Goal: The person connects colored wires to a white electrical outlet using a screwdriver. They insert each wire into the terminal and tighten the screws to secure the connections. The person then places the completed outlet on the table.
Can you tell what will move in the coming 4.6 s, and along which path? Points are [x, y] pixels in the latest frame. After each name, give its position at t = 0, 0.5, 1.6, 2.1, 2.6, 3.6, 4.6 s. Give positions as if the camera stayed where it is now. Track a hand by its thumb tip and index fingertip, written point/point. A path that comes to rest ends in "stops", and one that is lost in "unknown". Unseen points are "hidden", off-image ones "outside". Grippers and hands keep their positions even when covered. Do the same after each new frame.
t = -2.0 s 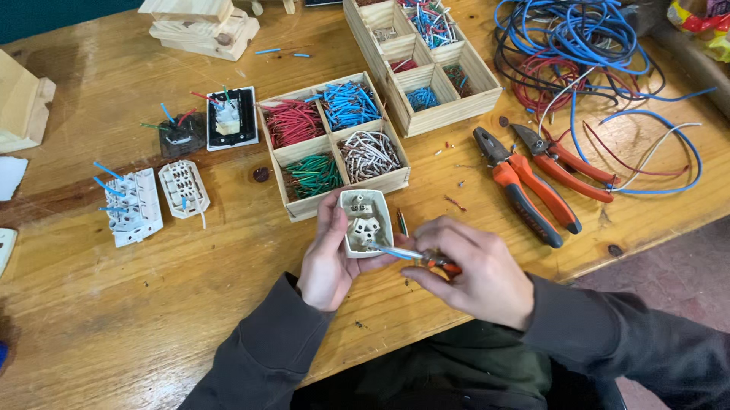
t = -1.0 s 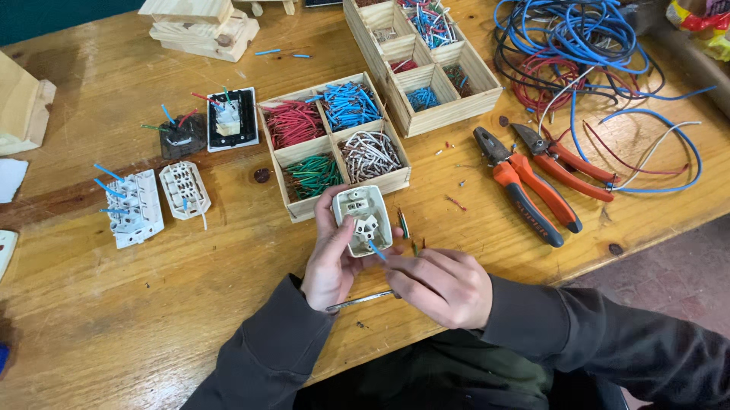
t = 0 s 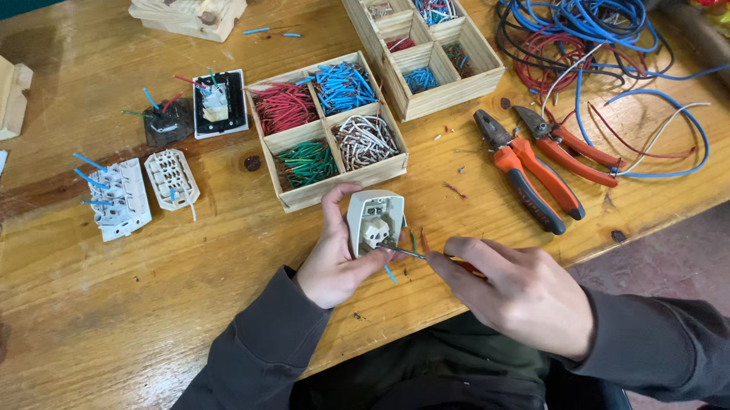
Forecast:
white electrical outlet box: [375, 224] [367, 216] [360, 215] [352, 207] [349, 207] [354, 213] [355, 209]
orange-handled screwdriver: [439, 260] [411, 264] [416, 262] [400, 248] [401, 244] [382, 247] [469, 207]
short blue wire: [389, 272] [384, 261] [378, 261] [372, 253] stops
left hand: [390, 253]/[364, 194] [379, 242]/[358, 191] [371, 236]/[348, 186] [366, 232]/[340, 182] [363, 230]/[338, 184] [367, 233]/[345, 186] [372, 221]/[342, 168]
right hand: [456, 275]/[429, 256] [433, 282]/[415, 259] [419, 267]/[412, 264] [418, 250]/[420, 253] [413, 266]/[409, 234] [406, 257]/[383, 251] [478, 220]/[469, 205]

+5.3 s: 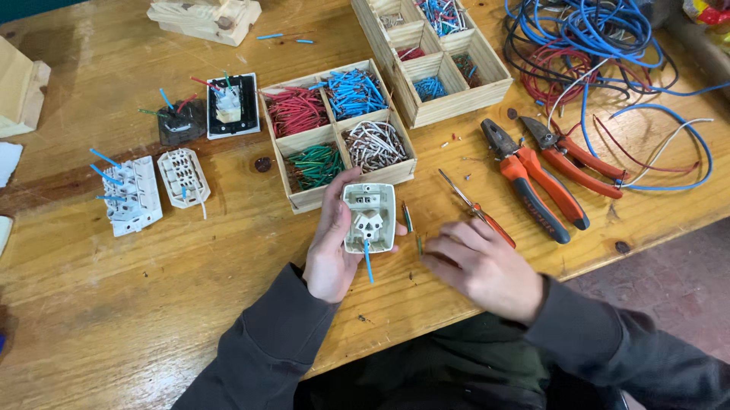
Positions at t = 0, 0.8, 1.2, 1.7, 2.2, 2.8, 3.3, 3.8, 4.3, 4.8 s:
orange-handled screwdriver: [477, 210] [477, 210] [477, 210] [477, 210] [477, 210] [477, 210] [477, 210] [487, 221] [437, 257] [427, 250]
short blue wire: [368, 262] [356, 255] [358, 252] [366, 255] [366, 256] [368, 261] [379, 268] [370, 266] [374, 259] [376, 261]
short red wire: [423, 241] [420, 235] [402, 233] [387, 239] [384, 239] [380, 238] [395, 247] [385, 245] [384, 237] [385, 236]
left hand: [338, 203]/[356, 172] [346, 206]/[356, 182] [353, 211]/[360, 185] [356, 210]/[362, 185] [358, 210]/[365, 185] [354, 213]/[362, 185] [375, 228]/[371, 187] [352, 202]/[369, 182] [347, 203]/[364, 178] [355, 209]/[369, 182]
right hand: [432, 256]/[426, 255] [435, 244]/[423, 239] [408, 237]/[407, 235] [397, 242]/[393, 247] [393, 243]/[390, 252] [393, 249]/[390, 253] [400, 254]/[386, 251] [486, 242]/[488, 211] [464, 270]/[450, 260] [448, 265]/[434, 251]

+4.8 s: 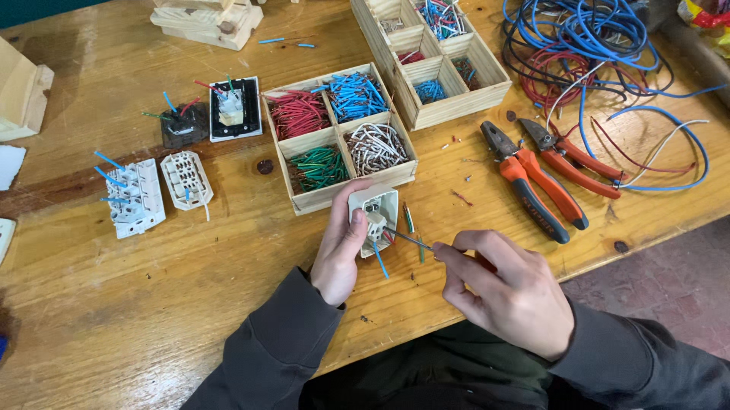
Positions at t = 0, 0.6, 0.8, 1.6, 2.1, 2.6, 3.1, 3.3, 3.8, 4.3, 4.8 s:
white electrical outlet box: [374, 222] [367, 219] [365, 218] [356, 215] [358, 218] [369, 232] [375, 236] [376, 236] [375, 235] [373, 232] [378, 228]
orange-handled screwdriver: [431, 248] [425, 254] [419, 250] [459, 210] [442, 208] stops
short blue wire: [380, 261] [373, 259] [373, 259] [353, 257] [345, 257] [352, 252] [361, 256] [362, 257] [364, 258] [370, 263] [372, 254]
short red wire: [388, 237] [386, 241] [395, 261] [395, 261] [400, 266] [407, 273] [385, 252] [382, 249] [378, 247] [380, 245] [388, 249]
left hand: [359, 210]/[372, 183] [351, 206]/[365, 183] [348, 204]/[363, 183] [321, 195]/[347, 178] [319, 195]/[354, 181] [335, 198]/[390, 212] [335, 197]/[376, 199] [337, 196]/[375, 200] [341, 198]/[375, 199] [353, 204]/[371, 193] [400, 269]/[380, 192]
right hand: [451, 265]/[437, 251] [418, 269]/[434, 249] [429, 270]/[425, 256] [457, 233]/[469, 211] [392, 274]/[399, 276] [418, 303]/[421, 289] [397, 253]/[394, 261] [393, 253]/[390, 259] [392, 251]/[390, 262] [401, 247]/[391, 256] [398, 248]/[409, 248]

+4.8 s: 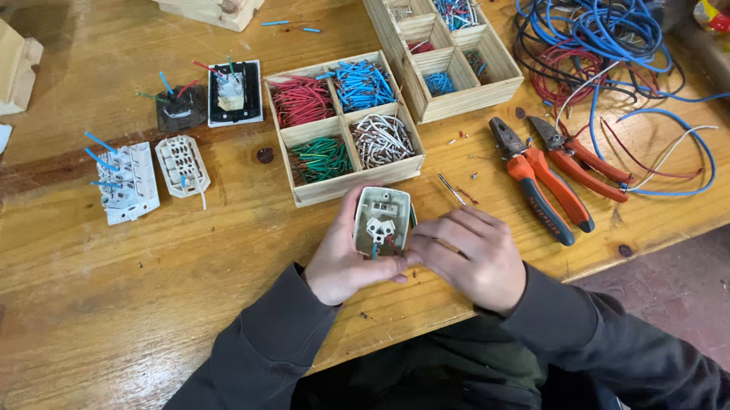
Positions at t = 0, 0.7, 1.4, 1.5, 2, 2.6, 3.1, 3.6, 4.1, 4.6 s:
white electrical outlet box: [382, 222] [375, 215] [379, 217] [377, 216] [373, 216] [378, 218] [370, 217] [368, 215] stops
orange-handled screwdriver: [459, 198] [487, 223] [435, 248] [433, 249] [426, 251] [422, 252] [410, 244] [407, 244] [410, 244] [398, 236]
short red wire: [392, 245] [389, 233] [389, 234] [387, 234] [384, 234] [388, 235] [380, 233] [377, 232] stops
left hand: [404, 265]/[385, 185] [402, 247]/[370, 177] [398, 243]/[371, 181] [395, 242]/[369, 179] [390, 240]/[365, 182] [395, 242]/[371, 186] [389, 235]/[359, 184] [385, 237]/[363, 183] stops
right hand: [404, 244]/[414, 244] [484, 236]/[486, 222] [442, 264]/[436, 252] [442, 267]/[429, 251] [433, 266]/[425, 252] [456, 262]/[440, 260] [440, 252]/[420, 242] [429, 260]/[429, 257] [424, 255]/[415, 254] [411, 241]/[402, 239]

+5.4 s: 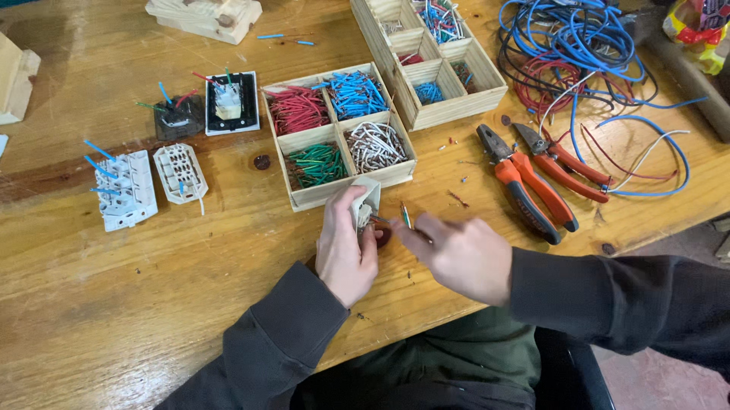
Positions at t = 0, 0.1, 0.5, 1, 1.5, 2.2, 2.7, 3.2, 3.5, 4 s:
white electrical outlet box: [365, 205] [366, 204] [366, 207] [363, 206] [371, 213] [371, 217] [388, 215] [387, 224] [387, 223] [388, 214]
orange-handled screwdriver: [401, 227] [403, 225] [420, 230] [482, 203] [481, 185] stops
short blue wire: hidden hidden hidden [372, 252] [376, 256] [374, 257] [395, 256] [407, 259] [398, 244] hidden
short red wire: hidden hidden hidden [384, 223] [391, 230] [389, 234] [406, 234] hidden hidden hidden
short green wire: [420, 244] [420, 244] [420, 244] [420, 244] [420, 244] [421, 233] [421, 224] [401, 230] [397, 234] [393, 235]
left hand: [367, 227]/[362, 184] [370, 227]/[366, 186] [366, 221]/[364, 180] [375, 224]/[347, 172] [381, 225]/[361, 177] [333, 194]/[358, 178] [374, 211]/[376, 176] [385, 220]/[380, 189] [384, 219]/[379, 192] [387, 219]/[377, 180]
right hand: [418, 241]/[398, 229] [424, 243]/[398, 230] [412, 239]/[394, 229] [477, 224]/[476, 214] [430, 233]/[437, 240] [431, 271]/[427, 264] [434, 232]/[428, 230] [412, 234]/[409, 240] [414, 250]/[406, 253] [403, 251]/[398, 257]

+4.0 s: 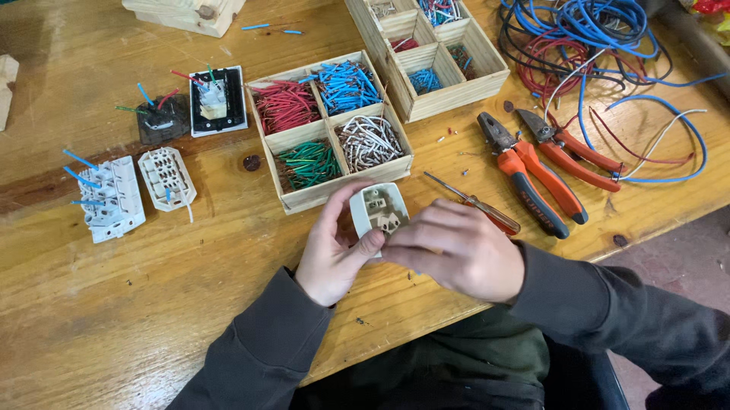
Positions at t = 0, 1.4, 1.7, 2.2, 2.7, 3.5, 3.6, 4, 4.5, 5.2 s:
white electrical outlet box: [380, 215] [379, 206] [387, 210] [388, 214] [389, 216] [397, 224] [397, 222] [383, 209] stops
orange-handled screwdriver: [471, 202] [471, 202] [471, 202] [471, 202] [471, 202] [471, 202] [471, 202] [480, 201] [491, 244] [468, 251]
short blue wire: hidden hidden hidden [424, 263] [422, 266] [426, 272] [424, 271] [407, 246] stops
short green wire: [382, 240] [383, 231] [393, 239] [395, 244] [395, 243] [403, 254] [403, 256] [388, 235] stops
left hand: [378, 222]/[368, 178] [384, 236]/[358, 175] [397, 262]/[368, 175] [399, 265]/[371, 181] [400, 261]/[375, 179] [407, 274]/[386, 187] [409, 274]/[385, 186] [396, 254]/[364, 180] [395, 252]/[364, 194] [395, 250]/[364, 193]
right hand: [392, 260]/[388, 265] [398, 243]/[398, 249] [401, 244]/[402, 247] [402, 248]/[406, 254] [402, 252]/[408, 256] [406, 258]/[418, 255] [412, 253]/[421, 251] [476, 220]/[483, 195] [488, 257]/[464, 245] [465, 272]/[447, 253]

